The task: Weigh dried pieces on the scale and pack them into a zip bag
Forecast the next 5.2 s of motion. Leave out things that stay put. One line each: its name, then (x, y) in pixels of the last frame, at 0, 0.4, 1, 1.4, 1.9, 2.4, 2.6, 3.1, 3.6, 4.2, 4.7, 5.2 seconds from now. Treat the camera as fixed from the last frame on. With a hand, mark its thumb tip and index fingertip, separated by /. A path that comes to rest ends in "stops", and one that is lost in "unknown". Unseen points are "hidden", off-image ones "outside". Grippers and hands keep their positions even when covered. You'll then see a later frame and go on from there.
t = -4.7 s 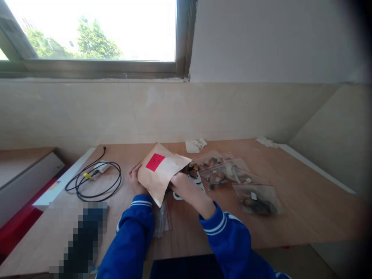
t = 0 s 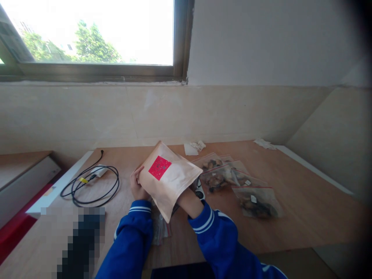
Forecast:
brown paper pouch with red label: hidden (162, 174) (161, 168) (164, 164) (165, 164) (160, 160) (161, 160) (161, 160) (161, 159) (162, 160) (159, 159) (153, 155)

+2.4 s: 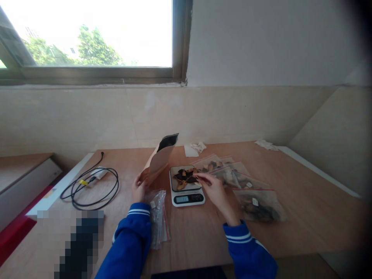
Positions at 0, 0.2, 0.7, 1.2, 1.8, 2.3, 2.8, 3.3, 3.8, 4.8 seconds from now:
brown paper pouch with red label: (159, 161) (160, 162) (160, 161) (161, 161) (162, 162) (159, 160) (153, 156) (154, 158) (153, 159) (147, 157)
right hand: (200, 179)/(194, 175) (201, 183)/(196, 178) (198, 181)/(197, 178) (198, 180)/(198, 176) (206, 180)/(205, 177) (198, 169)/(197, 167) (177, 163)/(174, 163) (194, 163)/(193, 162) (211, 187)/(207, 181) (203, 181)/(203, 176)

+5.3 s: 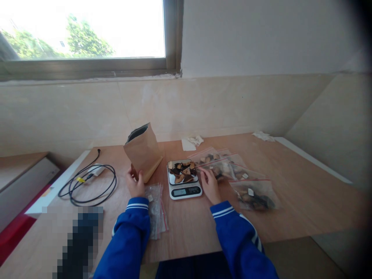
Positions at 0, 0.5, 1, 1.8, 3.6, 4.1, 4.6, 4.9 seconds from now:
clear zip bag with red seal: (156, 210) (156, 210) (156, 210) (142, 209) (161, 184) (159, 187) (161, 188) (163, 190)
left hand: (141, 171)/(135, 168) (139, 173)/(128, 169) (141, 179)/(135, 175) (156, 221)/(157, 208) (155, 178)/(152, 171) (151, 182)/(149, 174) (152, 183)/(152, 174) (152, 184)/(152, 174)
right hand: (202, 173)/(197, 168) (207, 177)/(202, 173) (206, 176)/(201, 173) (205, 177)/(200, 173) (199, 196)/(196, 188) (192, 180)/(187, 177) (194, 180)/(190, 180) (191, 178)/(188, 176)

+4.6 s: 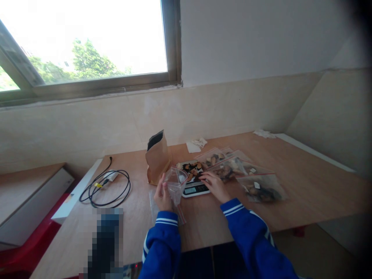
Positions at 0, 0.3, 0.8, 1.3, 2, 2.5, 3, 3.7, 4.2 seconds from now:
bunch of dried brown pieces: (192, 170) (192, 169) (193, 169) (192, 169) (190, 170) (187, 169) (186, 170) (186, 172) (177, 177)
right hand: (203, 179)/(199, 179) (200, 176)/(197, 175) (204, 175)/(200, 170) (201, 169)/(198, 167) (193, 178)/(189, 175) (188, 172)/(187, 168) (188, 171)/(185, 164) (187, 176)/(183, 170) (178, 176)/(176, 165)

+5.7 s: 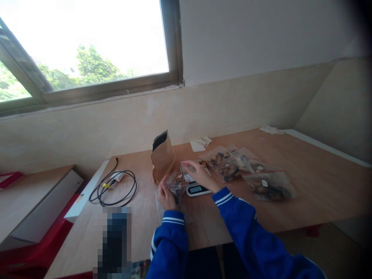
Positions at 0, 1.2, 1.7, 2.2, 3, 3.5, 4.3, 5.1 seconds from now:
bunch of dried brown pieces: (177, 183) (176, 185) (178, 187) (178, 187) (191, 192) (195, 194) (201, 198) (204, 196)
clear zip bag with red seal: (176, 189) (176, 191) (177, 188) (177, 187) (188, 191) (193, 193) (199, 195) (202, 194)
left hand: (163, 183)/(166, 177) (164, 183)/(168, 177) (163, 184)/(166, 177) (167, 189)/(170, 177) (166, 184)/(171, 184) (173, 183)/(178, 189) (181, 186)/(185, 185) (182, 187)/(181, 188)
right hand: (188, 167)/(183, 163) (180, 176)/(177, 176) (192, 180)/(190, 176) (176, 196)/(182, 181) (203, 183)/(197, 176) (211, 180)/(210, 182) (215, 184)/(212, 183) (222, 184)/(219, 184)

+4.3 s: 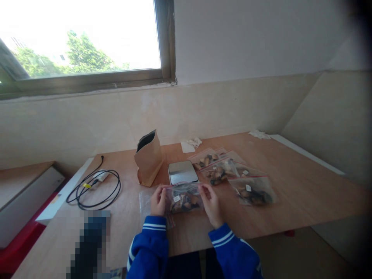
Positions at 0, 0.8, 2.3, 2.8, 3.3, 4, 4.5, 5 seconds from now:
left hand: (166, 189)/(170, 188) (167, 190)/(167, 191) (170, 192)/(169, 193) (170, 191)/(169, 193) (171, 192)/(170, 191) (173, 194)/(173, 194) stops
right hand: (201, 188)/(198, 187) (207, 188)/(205, 187) (205, 189)/(204, 187) (206, 189)/(205, 188) (207, 191)/(206, 189) (204, 191)/(202, 190) stops

